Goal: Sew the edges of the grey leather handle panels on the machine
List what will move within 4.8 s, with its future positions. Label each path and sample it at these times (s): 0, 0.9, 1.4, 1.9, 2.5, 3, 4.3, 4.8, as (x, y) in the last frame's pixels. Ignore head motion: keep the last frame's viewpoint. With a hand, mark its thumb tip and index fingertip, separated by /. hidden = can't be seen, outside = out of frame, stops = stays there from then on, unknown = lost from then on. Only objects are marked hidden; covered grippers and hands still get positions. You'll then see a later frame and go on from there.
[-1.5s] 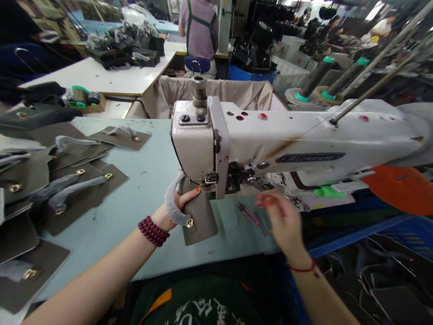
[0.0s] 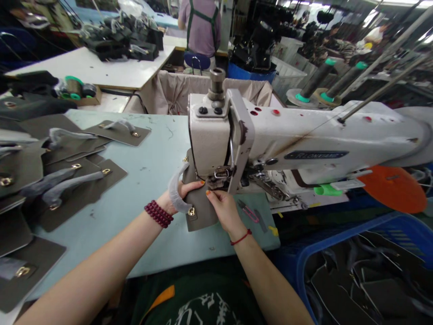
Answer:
grey leather panel with wrapped handle: (199, 199) (202, 198) (202, 196) (201, 199) (194, 194) (191, 194) (181, 191) (179, 196)
left hand: (204, 184)/(207, 178) (212, 192)/(201, 182) (212, 189)/(201, 179) (209, 182)/(208, 169) (186, 191)/(196, 192) (205, 202)/(204, 216) (211, 200)/(218, 205) (192, 200)/(200, 182)
right hand: (208, 192)/(206, 202) (220, 192)/(224, 204) (220, 191)/(218, 198) (214, 192)/(212, 200) (210, 198)/(208, 212) (211, 200)/(208, 215) (214, 194)/(213, 207) (205, 190)/(208, 204)

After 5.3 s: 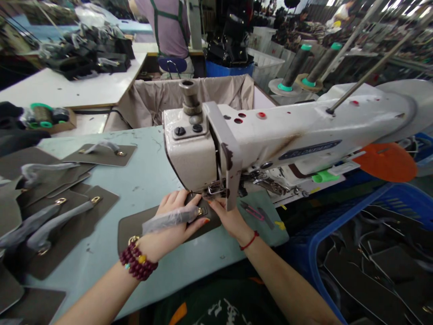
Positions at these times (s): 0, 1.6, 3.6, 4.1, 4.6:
grey leather panel with wrapped handle: (169, 226) (177, 209) (190, 213) (181, 242) (208, 255)
left hand: (204, 216)/(200, 202) (192, 198)/(193, 199) (188, 216)/(190, 204) unknown
right hand: (210, 200)/(210, 212) (208, 199)/(202, 209) (205, 203)/(201, 218) (200, 203)/(206, 217) (208, 205)/(213, 217)

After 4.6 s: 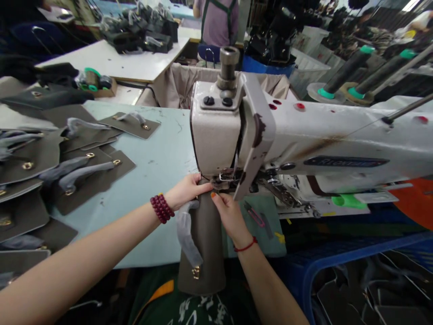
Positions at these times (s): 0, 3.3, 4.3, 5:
grey leather panel with wrapped handle: (202, 242) (192, 159) stops
grey leather panel with wrapped handle: (12, 268) outside outside (161, 224)
left hand: (216, 187)/(218, 184) outside (153, 252)/(167, 239) (163, 217)/(161, 204)
right hand: (213, 195)/(214, 207) (162, 239)/(171, 230) (264, 250)/(258, 231) (214, 220)/(211, 223)

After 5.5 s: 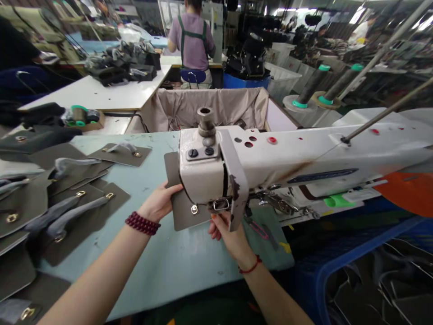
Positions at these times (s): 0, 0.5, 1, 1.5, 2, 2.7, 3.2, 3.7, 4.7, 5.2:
grey leather panel with wrapped handle: (187, 182) (187, 182) (187, 182) (187, 182) (187, 182) (187, 182) (187, 182) (178, 173) (209, 107) hidden
grey leather panel with wrapped handle: (185, 194) (185, 197) (185, 196) (182, 197) (178, 195) (186, 229) (191, 231) (191, 231) (191, 231) (186, 232)
pink thread snips: (259, 229) (259, 229) (259, 229) (259, 229) (259, 229) (259, 229) (254, 225) (245, 237) (246, 219) (252, 226)
left hand: (186, 185)/(187, 178) (187, 197)/(191, 194) (195, 213)/(196, 221) (195, 210)/(193, 217) (194, 208)/(189, 219) (214, 232)/(220, 243) (180, 207)/(188, 212) (188, 169)/(191, 172) (183, 240)/(188, 243) (197, 222)/(202, 209)
right hand: (213, 214)/(211, 228) (212, 213)/(209, 226) (209, 214)/(203, 226) (209, 210)/(201, 221) (207, 208)/(199, 219) (215, 210)/(221, 228) (252, 224)/(253, 217) (243, 239)/(240, 233) (250, 223)/(248, 217) (218, 219)/(208, 222)

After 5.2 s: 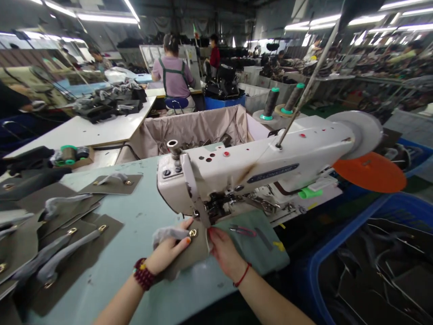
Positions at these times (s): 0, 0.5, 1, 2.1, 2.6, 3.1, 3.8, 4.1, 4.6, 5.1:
grey leather panel with wrapped handle: (181, 248) (164, 251) (158, 249) (163, 245) (170, 242) (166, 243) (162, 238) (164, 233) (175, 233) (167, 236)
right hand: (209, 228)/(200, 233) (204, 230)/(198, 234) (203, 228)/(197, 229) (205, 230)/(202, 237) (215, 225)/(207, 236) (207, 232)/(202, 240) (205, 225)/(204, 239) (203, 220)/(202, 234) (203, 220)/(205, 236) (208, 218)/(205, 233)

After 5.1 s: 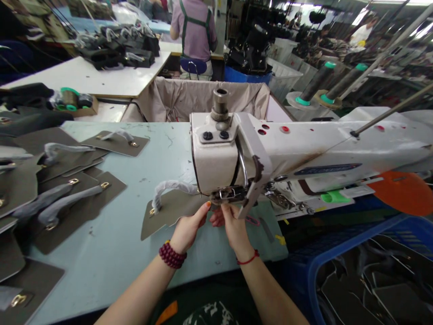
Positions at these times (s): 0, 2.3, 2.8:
grey leather panel with wrapped handle: (173, 209) (177, 231) (199, 257)
left hand: (208, 205)/(204, 220) (203, 173)/(200, 171) (212, 198)/(208, 189)
right hand: (220, 201)/(214, 214) (203, 203)/(199, 212) (210, 206)/(208, 219)

